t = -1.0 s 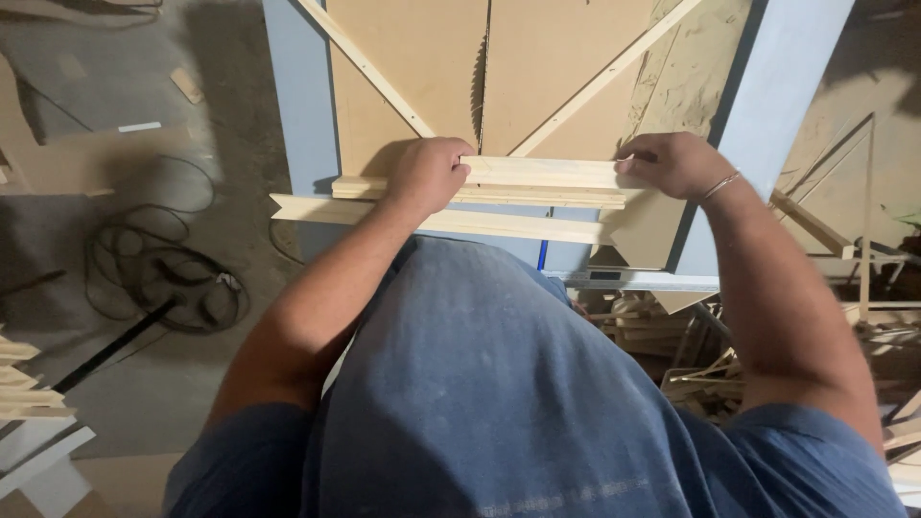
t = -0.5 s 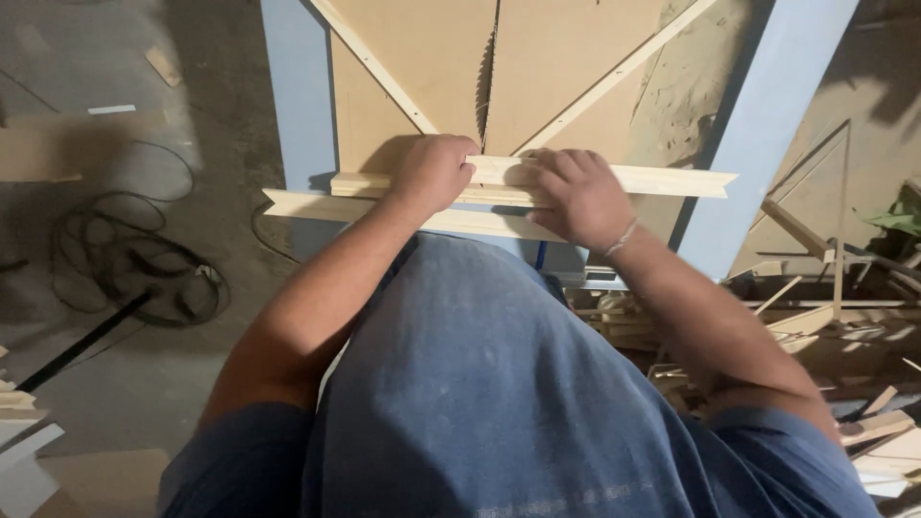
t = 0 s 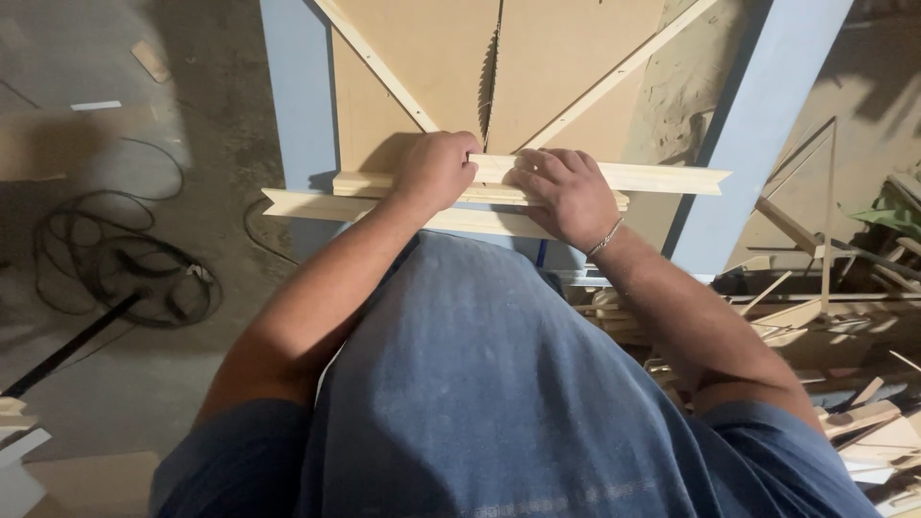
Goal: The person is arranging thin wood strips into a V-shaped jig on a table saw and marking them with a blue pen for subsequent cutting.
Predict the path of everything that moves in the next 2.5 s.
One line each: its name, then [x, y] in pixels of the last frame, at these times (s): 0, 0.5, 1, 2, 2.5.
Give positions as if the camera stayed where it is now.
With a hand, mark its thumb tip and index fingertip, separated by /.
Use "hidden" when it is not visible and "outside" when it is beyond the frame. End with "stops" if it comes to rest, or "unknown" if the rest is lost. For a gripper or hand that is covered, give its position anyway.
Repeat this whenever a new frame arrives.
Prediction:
right hand: [516, 209]/[512, 176] [543, 163]/[553, 155] [550, 162]/[548, 155] [497, 221]/[500, 176] [508, 188]/[507, 174]

